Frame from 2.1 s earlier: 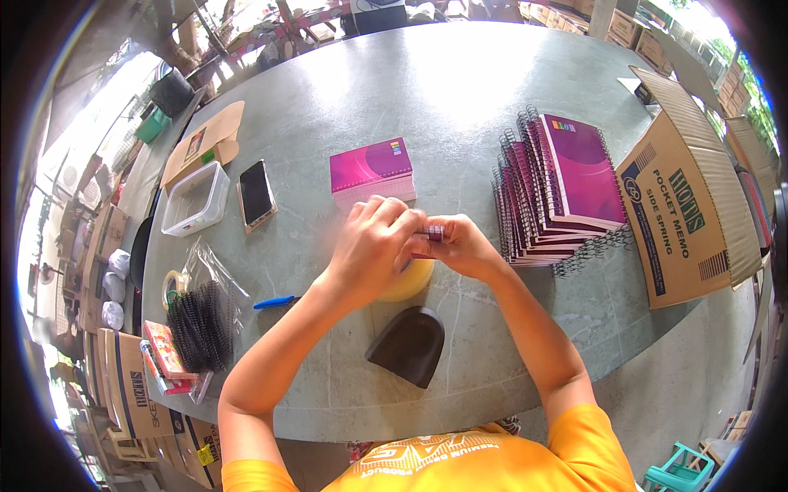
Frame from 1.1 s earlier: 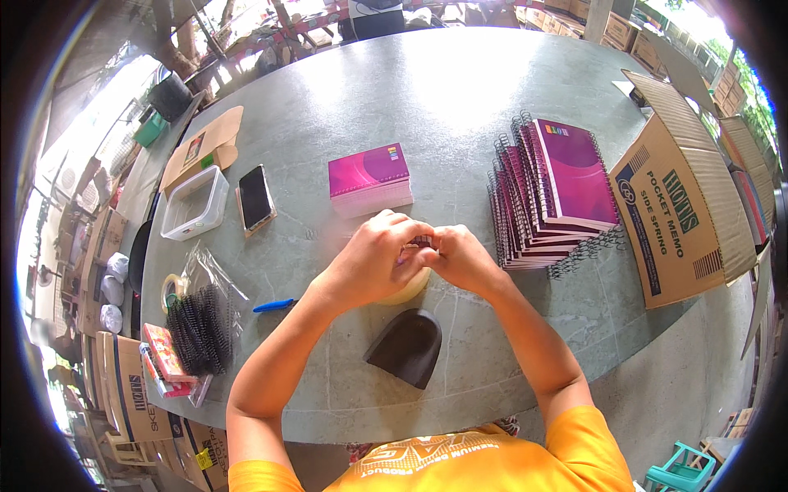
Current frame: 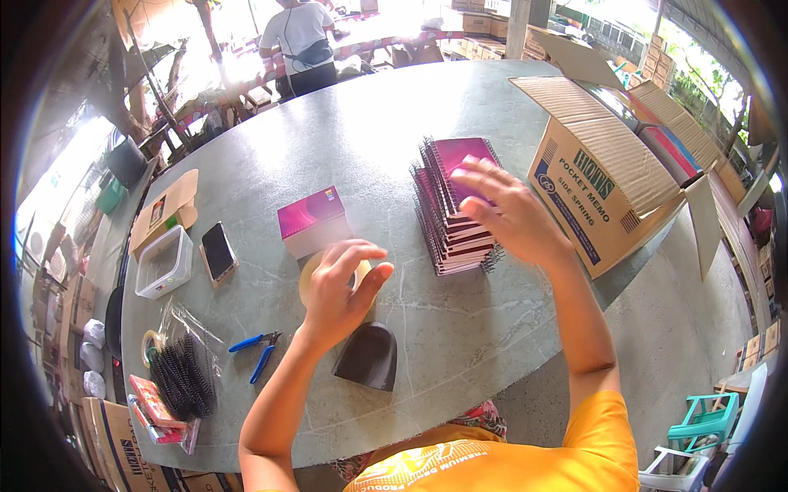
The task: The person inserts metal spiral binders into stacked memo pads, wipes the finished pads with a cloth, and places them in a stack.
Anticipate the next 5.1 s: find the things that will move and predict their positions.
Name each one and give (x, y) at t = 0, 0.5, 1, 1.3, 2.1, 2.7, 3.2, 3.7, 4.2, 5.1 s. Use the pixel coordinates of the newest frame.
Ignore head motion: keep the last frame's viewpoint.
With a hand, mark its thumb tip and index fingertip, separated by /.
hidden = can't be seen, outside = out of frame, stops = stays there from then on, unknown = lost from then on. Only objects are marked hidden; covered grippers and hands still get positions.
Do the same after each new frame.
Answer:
magenta memo pad: (309, 210) (309, 210) (336, 278) (318, 277) (319, 275) (322, 279) (316, 278) (320, 274) (324, 275) (333, 269)
black spiral binding coil: hidden hidden hidden hidden (271, 301) (286, 288) (282, 282) (281, 282) (262, 272) (282, 275)
blue-handled cutting pliers: (260, 349) (260, 349) (260, 349) (260, 349) (260, 349) (260, 349) (260, 349) (272, 365) (274, 290) (288, 336)
dark rounded rubbing pad: (368, 355) (368, 355) (368, 355) (368, 355) (368, 355) (368, 355) (368, 355) (368, 355) (368, 355) (362, 341)
left hand: (386, 266)/(377, 249) (375, 218)/(365, 191) (319, 275)/(322, 260) (215, 338)/(211, 341) (282, 303)/(283, 284) (291, 288)/(285, 280) (289, 286)/(280, 276) (275, 383)/(272, 347) (275, 307)/(262, 297) (361, 342)/(355, 315)
right hand: (465, 200)/(466, 170) (530, 154)/(535, 125) (337, 259)/(322, 240) (322, 268)/(322, 261) (314, 274)/(307, 267) (319, 283)/(307, 274) (305, 278)/(300, 266) (298, 272)/(301, 260) (299, 276)/(303, 268) (345, 264)/(341, 255)

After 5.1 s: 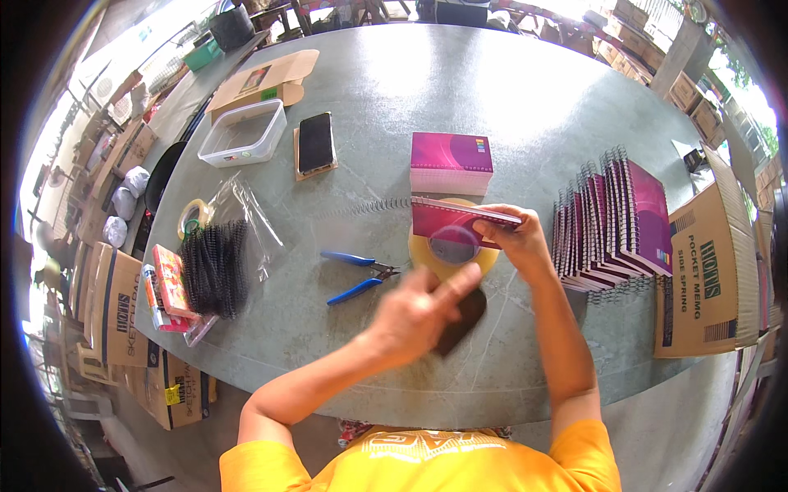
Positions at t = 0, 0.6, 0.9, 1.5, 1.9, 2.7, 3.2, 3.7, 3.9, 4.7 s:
magenta memo pad: (458, 225) (458, 234) (462, 238) (464, 242) (470, 238) (457, 237) (483, 245) (453, 228) (465, 232) (464, 240)
black spiral binding coil: (394, 204) hidden hidden hidden (395, 214) (395, 206) (372, 209) (421, 203) (406, 192) (414, 223)
dark rounded rubbing pad: (458, 320) (391, 201) (403, 209) (424, 212) (442, 254) (444, 295) (463, 258) (465, 332) (459, 325) (459, 325)
left hand: (451, 316)/(460, 286) (397, 217)/(409, 186) (397, 221)/(409, 186) (408, 213)/(419, 184) (423, 243)/(440, 218) (443, 270)/(458, 252) (451, 238)/(472, 212) (474, 325)/(478, 299) (472, 251)/(470, 236) (465, 229)/(461, 222)
right hand: (474, 227)/(471, 213) (473, 240)/(467, 226) (470, 246)/(467, 225) (466, 240)/(464, 230) (463, 244)/(459, 228) (469, 244)/(460, 223) (470, 252)/(456, 229) (467, 241)/(463, 219) (479, 241)/(479, 223) (478, 237)/(470, 225)

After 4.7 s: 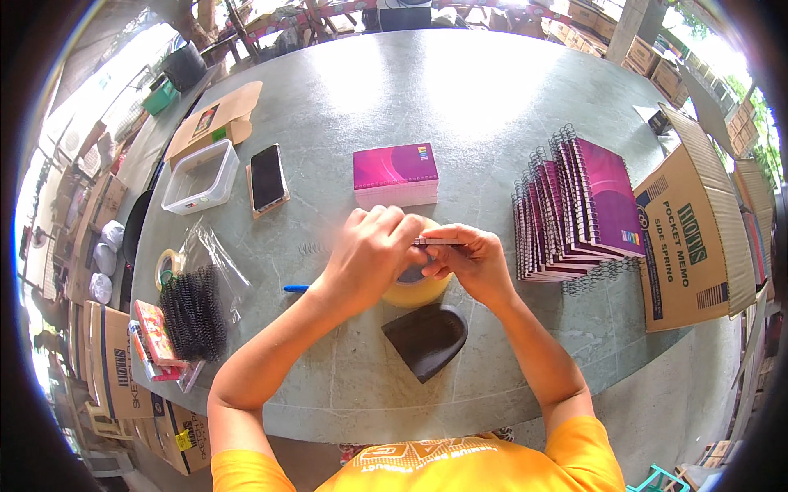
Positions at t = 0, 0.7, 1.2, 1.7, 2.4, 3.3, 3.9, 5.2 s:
magenta memo pad: (416, 255) (417, 254) (415, 252) (413, 248) (419, 248) (425, 249) (425, 265) (606, 182)
black spiral binding coil: (363, 246) (410, 243) (412, 243) (415, 234) (422, 231) (390, 227) (390, 262) (580, 174)
left hand: (415, 244)/(409, 238) (404, 249)/(405, 226) (392, 249)/(395, 228) (394, 247)/(396, 225) (417, 241)/(405, 221) (446, 249)/(451, 231) (442, 258)/(440, 246) (440, 329)/(437, 312)
right hand: (432, 248)/(422, 237) (425, 251)/(424, 235) (429, 246)/(426, 231) (434, 243)/(425, 235) (444, 237)/(434, 226) (443, 243)/(438, 256) (444, 264)/(433, 248) (628, 190)/(621, 167)

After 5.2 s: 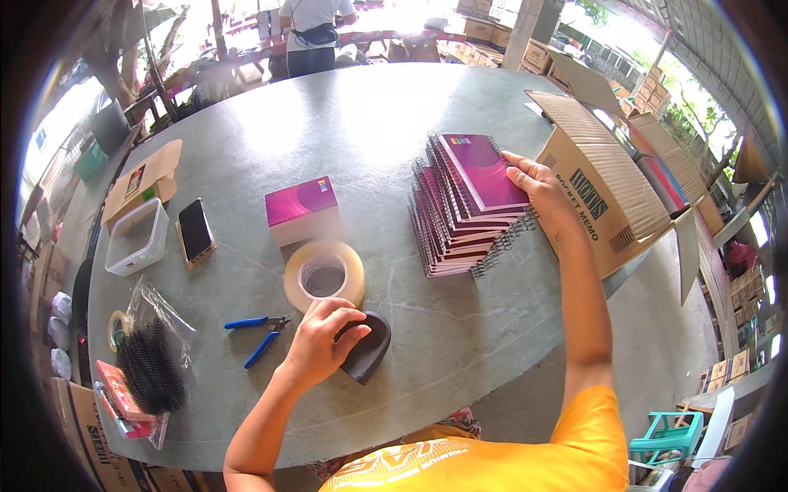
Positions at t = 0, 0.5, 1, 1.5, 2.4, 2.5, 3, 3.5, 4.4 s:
magenta memo pad: (483, 171) (451, 177) stops
magenta memo pad: (300, 200) (300, 200) (310, 202) (336, 245) (320, 259) (316, 268) (318, 273) (312, 268) (316, 265)
black spiral binding coil: (457, 171) (430, 182) stops
black spiral binding coil: hidden hidden hidden (169, 328) (161, 326) (187, 309) (239, 267) (243, 291) (266, 269)
left hand: (365, 332)/(359, 318) (335, 338)/(330, 327) (212, 361)/(207, 359) (183, 344)/(176, 348) (170, 321)/(164, 325) (198, 310)/(190, 312) (240, 277)/(238, 272) (247, 295)/(252, 283) (270, 275)/(265, 266)
right hand: (507, 173)/(500, 156) (446, 189)/(437, 151) (328, 227)/(312, 215) (343, 243)/(332, 235) (319, 257)/(320, 247) (318, 264)/(318, 252) (297, 274)/(295, 268) (282, 279)/(293, 271) (289, 260)/(292, 256)

